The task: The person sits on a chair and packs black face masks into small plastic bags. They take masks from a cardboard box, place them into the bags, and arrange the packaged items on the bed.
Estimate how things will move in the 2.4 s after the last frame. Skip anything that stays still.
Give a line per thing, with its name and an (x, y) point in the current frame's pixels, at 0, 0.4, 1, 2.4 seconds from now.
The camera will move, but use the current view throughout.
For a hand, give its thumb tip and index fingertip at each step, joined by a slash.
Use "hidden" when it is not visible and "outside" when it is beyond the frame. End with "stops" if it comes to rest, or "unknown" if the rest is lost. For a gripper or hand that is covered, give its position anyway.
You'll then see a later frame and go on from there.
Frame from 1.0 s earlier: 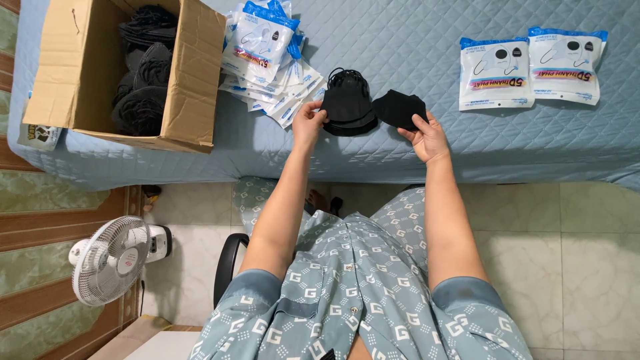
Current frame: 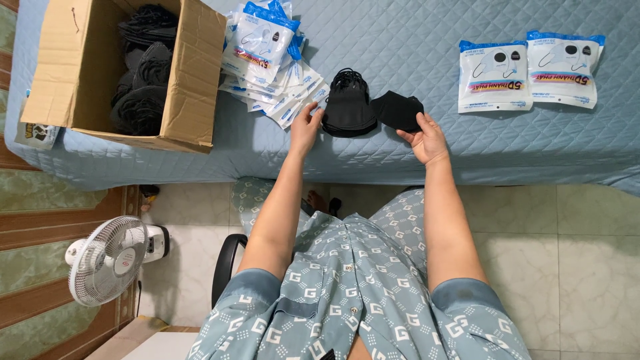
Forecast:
single black face mask: (349, 106) (349, 106) (354, 106) (373, 106)
left hand: (321, 110)/(317, 103) (317, 120)/(320, 108) (336, 105)/(338, 96) (353, 109)/(351, 111)
right hand: (418, 111)/(413, 109) (415, 114)/(413, 109) (406, 118)/(410, 113) (402, 122)/(405, 111)

